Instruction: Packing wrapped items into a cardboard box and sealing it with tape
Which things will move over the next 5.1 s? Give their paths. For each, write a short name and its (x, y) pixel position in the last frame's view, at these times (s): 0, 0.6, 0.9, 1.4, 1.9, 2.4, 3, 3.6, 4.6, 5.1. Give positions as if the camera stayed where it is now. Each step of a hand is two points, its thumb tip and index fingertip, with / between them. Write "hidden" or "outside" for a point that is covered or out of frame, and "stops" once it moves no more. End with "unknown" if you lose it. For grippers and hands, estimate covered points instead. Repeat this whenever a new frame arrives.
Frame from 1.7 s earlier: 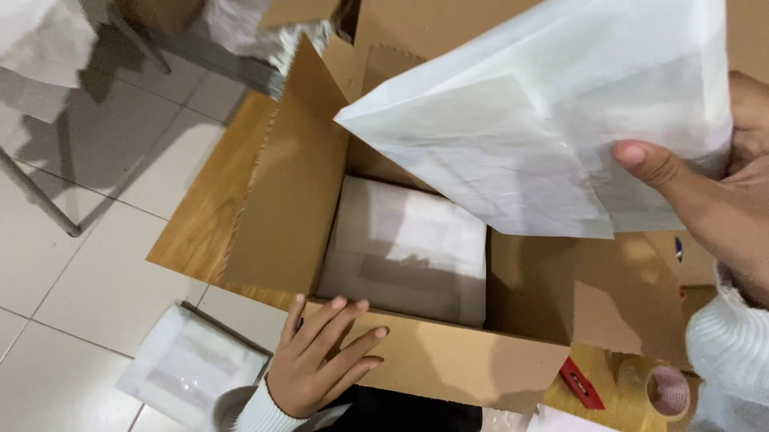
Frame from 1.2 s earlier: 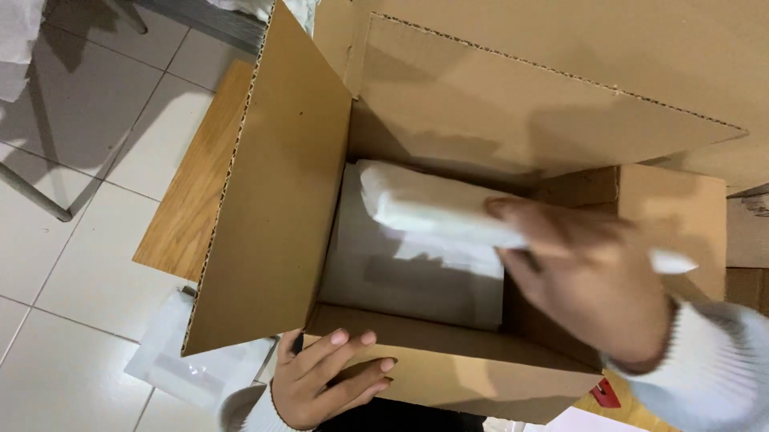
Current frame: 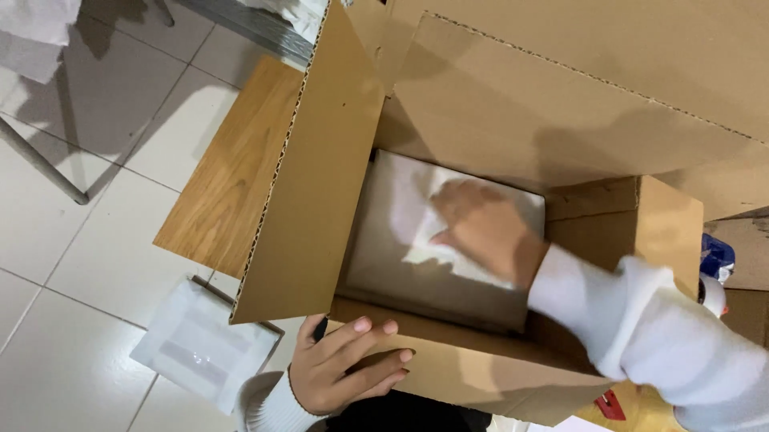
white paper-wrapped package: (207, 343) (207, 343) (207, 343) (207, 343) (207, 343) (201, 346) (191, 354) (199, 342) outside (548, 336)
left hand: (403, 372)/(407, 353) (405, 373)/(407, 351) (407, 383)/(408, 358) (223, 369)/(183, 328) (206, 383)/(167, 420) (205, 365)/(153, 409) (204, 367)/(157, 405) (194, 353)/(180, 358) outside outside/(346, 388)
right hand: (433, 250)/(442, 212) (442, 264)/(445, 184) (441, 259)/(436, 172) (462, 297)/(397, 225) (474, 300)/(445, 226) (463, 277)/(439, 224) (459, 261)/(436, 215) (449, 262)/(429, 223) outside/(558, 364) (666, 366)/(657, 320)

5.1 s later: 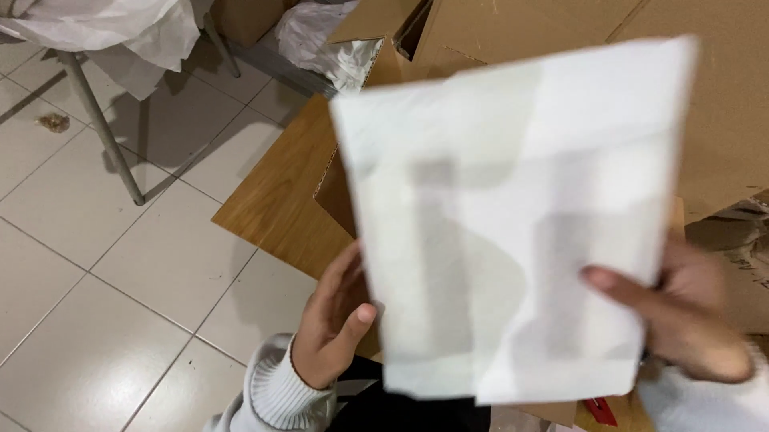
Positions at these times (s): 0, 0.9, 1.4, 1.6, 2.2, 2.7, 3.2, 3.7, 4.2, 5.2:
white paper-wrapped package: (507, 228) (481, 187) (482, 201) (475, 215) (473, 218) (481, 224) (529, 211) stops
brown cardboard box: (481, 66) (481, 66) (481, 66) (481, 66) (481, 66) (481, 66) (481, 66) (481, 66) (508, 226) (484, 231)
left hand: (370, 308)/(369, 248) (403, 291)/(391, 258) (401, 291)/(390, 258) (400, 292)/(389, 258) (401, 292)/(389, 259) (402, 292)/(390, 259) (399, 294)/(390, 258) (321, 278)/(301, 227) (361, 235)/(360, 179) (457, 55)/(431, 27)
right hand: (599, 272)/(595, 248) (500, 198)/(488, 197) (482, 197)/(468, 194) (474, 206)/(463, 188) (457, 234)/(442, 179) (463, 245)/(433, 183) (483, 209)/(478, 186) (727, 337)/(738, 318) (635, 314)/(684, 289) (615, 300)/(665, 281)

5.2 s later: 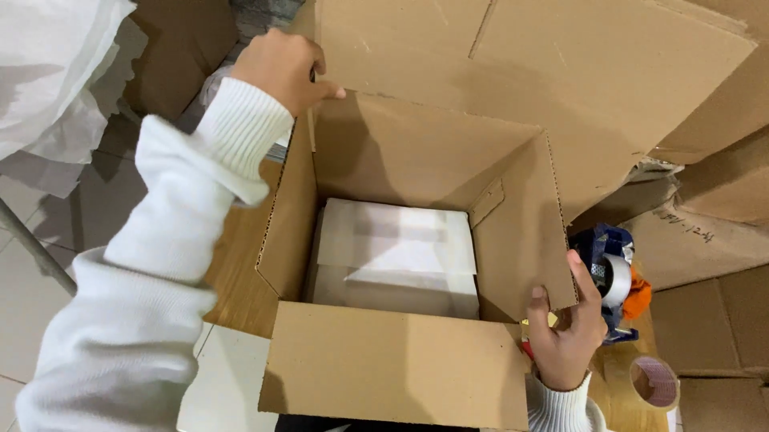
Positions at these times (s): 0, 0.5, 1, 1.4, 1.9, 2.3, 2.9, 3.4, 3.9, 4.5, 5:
brown cardboard box: (402, 254) (406, 254) (396, 250) (399, 251) (395, 248) (402, 247) (404, 249) (405, 252) (405, 237) (404, 225) (405, 225)
left hand: (345, 97)/(315, 77) (347, 83)/(309, 88) (351, 76)/(317, 78) (351, 80)/(324, 74) (284, 145)/(290, 112) (366, 215)/(369, 166) (375, 232)/(374, 183) (375, 232)/(374, 186) (358, 208)/(371, 188) (297, 176)/(328, 168) (422, 326)/(409, 243)
right hand: (543, 290)/(578, 261) (546, 291)/(575, 261) (487, 294)/(486, 266) (455, 318)/(452, 279) (451, 311)/(447, 273) (450, 312)/(445, 276) (454, 319)/(457, 288) (488, 372)/(461, 301) (510, 288)/(508, 248) (484, 266)/(484, 235) (473, 259)/(472, 238)

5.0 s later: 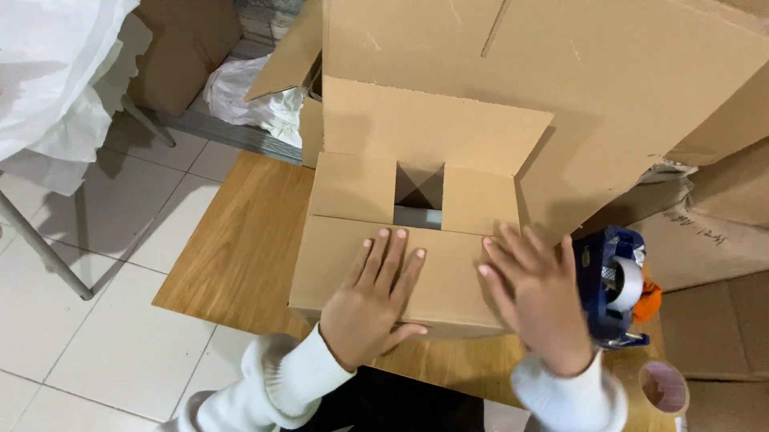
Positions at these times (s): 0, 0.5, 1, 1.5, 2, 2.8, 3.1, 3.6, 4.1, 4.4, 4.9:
left hand: (433, 336)/(421, 251) (428, 339)/(419, 254) (436, 335)/(423, 249) (438, 333)/(423, 250) (415, 323)/(416, 243) (344, 223)/(355, 197) (343, 223)/(351, 192) (343, 225)/(349, 196) (344, 227)/(352, 201) (348, 227)/(356, 200) (354, 232)/(363, 207)
right hand: (486, 268)/(485, 245) (472, 124)/(466, 111) (467, 231)/(445, 209) (461, 239)/(443, 215) (454, 253)/(438, 222) (504, 244)/(523, 214) (505, 246)/(523, 217) (508, 246)/(520, 216) (495, 252)/(502, 227) stops

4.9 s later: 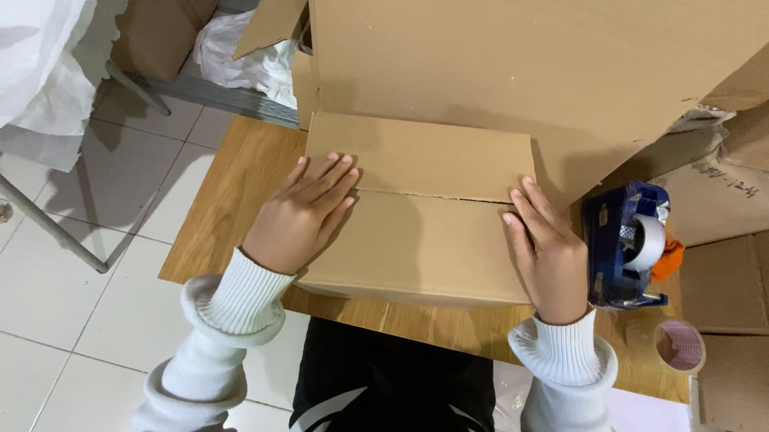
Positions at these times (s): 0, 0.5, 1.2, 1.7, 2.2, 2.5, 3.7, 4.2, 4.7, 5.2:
left hand: (353, 200)/(362, 174) (357, 199)/(360, 161) (357, 196)/(357, 175) (357, 198)/(355, 178) (357, 202)/(355, 183) (352, 214)/(353, 184) (311, 206)/(297, 164) (330, 210)/(357, 185) (376, 246)/(377, 194) (386, 248)/(377, 189)
right hand: (507, 215)/(512, 190) (515, 209)/(524, 187) (514, 208)/(532, 196) (510, 210)/(537, 194) (506, 215)/(527, 201) (504, 217)/(524, 202) (511, 218)/(526, 202) (505, 218)/(518, 205) (480, 247)/(489, 210) (433, 261)/(473, 203)

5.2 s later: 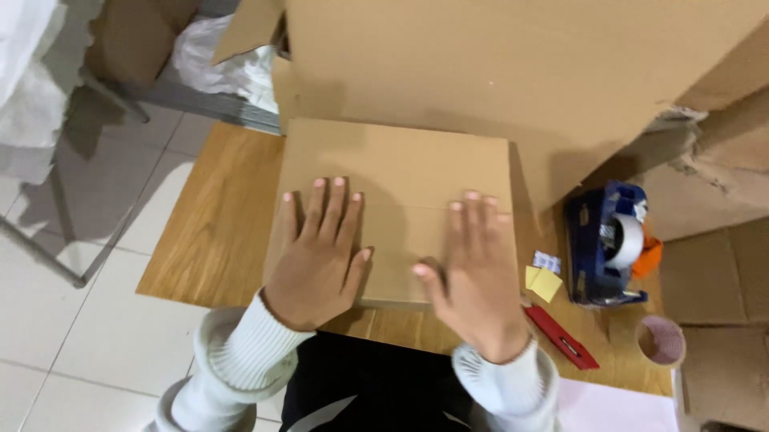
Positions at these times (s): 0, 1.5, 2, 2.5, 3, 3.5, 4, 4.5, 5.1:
right hand: (415, 264)/(453, 205) (638, 276)/(630, 282) (652, 287)/(647, 302) (647, 302)/(645, 318) (644, 307)/(642, 323) (649, 309)/(630, 315) (651, 310)/(633, 315) (644, 306)/(613, 316) (650, 311)/(615, 310)

